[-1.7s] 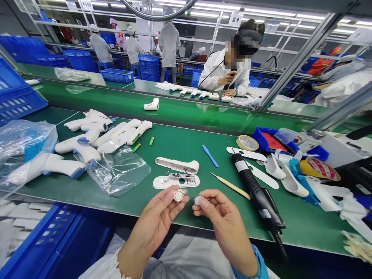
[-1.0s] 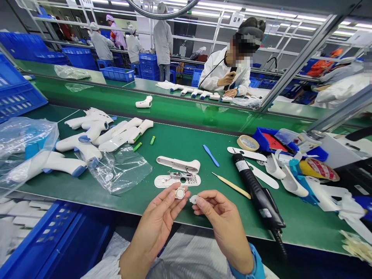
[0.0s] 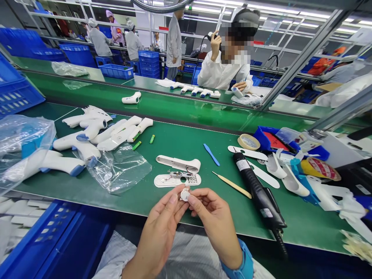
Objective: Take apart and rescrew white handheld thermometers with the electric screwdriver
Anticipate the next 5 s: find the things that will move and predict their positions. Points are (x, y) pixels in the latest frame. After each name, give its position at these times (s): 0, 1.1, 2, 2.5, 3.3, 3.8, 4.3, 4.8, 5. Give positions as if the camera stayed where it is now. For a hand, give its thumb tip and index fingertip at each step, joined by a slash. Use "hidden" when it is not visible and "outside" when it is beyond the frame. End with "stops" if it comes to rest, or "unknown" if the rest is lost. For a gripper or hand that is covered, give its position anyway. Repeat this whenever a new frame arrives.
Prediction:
white round button cap: (184, 195) (186, 195) (183, 197) (183, 196) (190, 209) (194, 180) (188, 179) (183, 178) (181, 178)
small translucent button pad: (185, 196) (186, 196) (184, 198) (183, 196) (190, 209) hidden hidden hidden hidden
small white circuit board: (183, 177) (183, 177) (183, 177) (183, 177) (183, 177) (184, 176) (182, 172) (182, 172) (182, 169)
left hand: (176, 192)/(184, 183) (182, 199)/(185, 185) (183, 201)/(183, 187) (180, 195)/(182, 184) (188, 201)/(191, 193) (180, 180)/(184, 171) (175, 170)/(178, 168) stops
right hand: (189, 196)/(188, 195) (190, 196)/(189, 195) (187, 198)/(188, 197) (193, 199)/(190, 191) (188, 216)/(184, 201) (193, 178)/(192, 180) (183, 175)/(183, 177) (184, 176)/(185, 176) (191, 177)/(185, 173)

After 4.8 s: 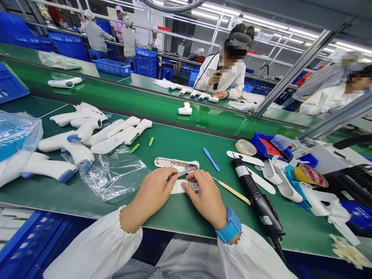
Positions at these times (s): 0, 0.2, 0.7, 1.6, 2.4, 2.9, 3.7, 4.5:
white oval thermometer faceplate: (178, 187) (178, 187) (179, 185) (179, 184) (178, 184) (184, 181) (180, 183) (180, 183)
small white circuit board: (184, 178) (183, 175) (184, 175) (182, 182) (182, 181) (189, 179) (192, 181) (192, 181)
black electric screwdriver: (258, 198) (258, 198) (258, 198) (258, 198) (258, 198) (258, 198) (258, 198) (323, 133)
left hand: (176, 176)/(178, 173) (176, 176)/(178, 173) (177, 177)/(180, 176) (170, 191)/(179, 181) (170, 191)/(180, 184) (184, 187)/(191, 181) (189, 186)/(199, 179) (189, 188)/(200, 178)
right hand: (185, 182)/(187, 182) (192, 184)/(187, 179) (191, 173)/(192, 168) (193, 181)/(187, 179) (194, 184)/(186, 181) (202, 190)/(194, 178) (282, 194)/(260, 181) (323, 118)/(323, 122)

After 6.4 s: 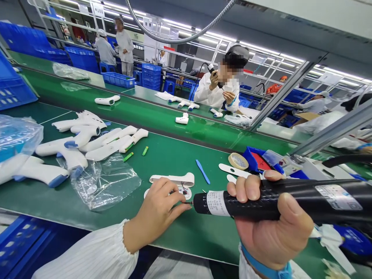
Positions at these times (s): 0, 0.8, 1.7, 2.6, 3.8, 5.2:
black electric screwdriver: (282, 200) (242, 168) (217, 160) (286, 153) (281, 152) (275, 196)
left hand: (188, 203)/(185, 202) (178, 199)/(182, 198) (176, 198)/(182, 195) (174, 206)/(181, 197) (179, 203)/(184, 192) (180, 196)/(182, 194)
right hand: (287, 192)/(272, 180) (218, 164)/(224, 155) (195, 160)/(201, 163) (277, 141)/(283, 143) (271, 142)/(279, 142) (279, 192)/(266, 174)

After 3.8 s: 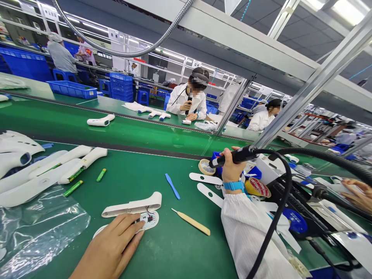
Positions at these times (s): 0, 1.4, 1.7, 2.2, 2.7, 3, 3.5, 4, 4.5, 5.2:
black electric screwdriver: (235, 157) (210, 226) (208, 228) (209, 222) (192, 204) (178, 194) (191, 187) (242, 154) (230, 154) (235, 153)
left hand: (141, 237)/(148, 220) (138, 230)/(142, 226) (139, 233)/(141, 231) (143, 238)/(146, 223) (134, 233)/(144, 231) (135, 233)/(144, 231) (135, 232)/(144, 227) (141, 241)/(144, 224) stops
right hand: (226, 149)/(232, 148) (210, 222)/(205, 198) (208, 226)/(203, 200) (192, 217)/(195, 195) (168, 203)/(177, 187) (153, 200)/(163, 193) (170, 186)/(178, 175) (232, 144)/(239, 145) (223, 146)/(229, 146) (226, 145)/(231, 144)

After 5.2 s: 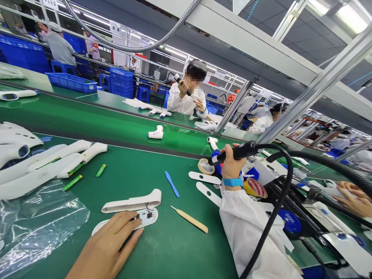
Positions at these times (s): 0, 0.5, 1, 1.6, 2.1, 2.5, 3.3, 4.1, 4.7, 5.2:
black electric screwdriver: (235, 153) (233, 155) (247, 159) (212, 221) (199, 219) (172, 189) (153, 181) (252, 160) (237, 158) (246, 162)
left hand: (140, 235)/(143, 221) (140, 235)/(144, 220) (139, 234)/(144, 220) (139, 227)/(145, 218) (132, 239)/(141, 217) (124, 233)/(134, 226) (126, 231)/(134, 224) (125, 241)/(133, 221) (117, 243)/(129, 223) (127, 238)/(133, 221)
right hand: (226, 145)/(232, 145) (225, 148)/(230, 148) (240, 149)/(246, 148) (228, 211)/(218, 192) (191, 208)/(193, 189) (151, 189)/(160, 175) (130, 186)/(140, 184) (247, 148)/(250, 149) (232, 149)/(236, 150) (240, 152)/(244, 152)

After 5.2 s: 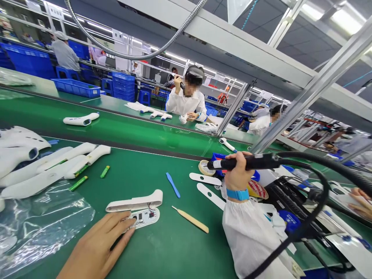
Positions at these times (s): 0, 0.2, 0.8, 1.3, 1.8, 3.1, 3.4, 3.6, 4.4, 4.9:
white oval thermometer faceplate: (131, 221) (131, 221) (131, 221) (131, 221) (131, 221) (131, 221) (131, 221) (131, 221) (131, 222) (153, 208)
small white circuit board: (141, 217) (141, 217) (141, 217) (141, 217) (141, 217) (141, 217) (141, 217) (141, 217) (141, 217) (153, 206)
white hollow thermometer housing: (136, 203) (136, 203) (136, 203) (136, 203) (136, 203) (136, 203) (136, 203) (136, 203) (139, 202) (143, 194)
black electric screwdriver: (244, 163) (243, 174) (210, 210) (207, 213) (198, 218) (150, 200) (148, 198) (185, 209) (243, 261) (233, 226)
left hand: (130, 237)/(136, 221) (136, 227)/(143, 213) (143, 222)/(149, 221) (139, 225)/(147, 222) (138, 233)/(149, 218) (129, 230)/(135, 227) (129, 229)/(135, 226) (125, 232)/(133, 216) (147, 202)/(144, 202) (159, 182)/(160, 184)
right hand: (238, 153)/(242, 153) (245, 162)/(243, 161) (221, 193)/(214, 182) (217, 194)/(211, 183) (200, 204)/(199, 187) (139, 202)/(149, 193) (135, 200)/(145, 196) (166, 207)/(176, 190) (238, 255)/(226, 249) (188, 214)/(191, 185)

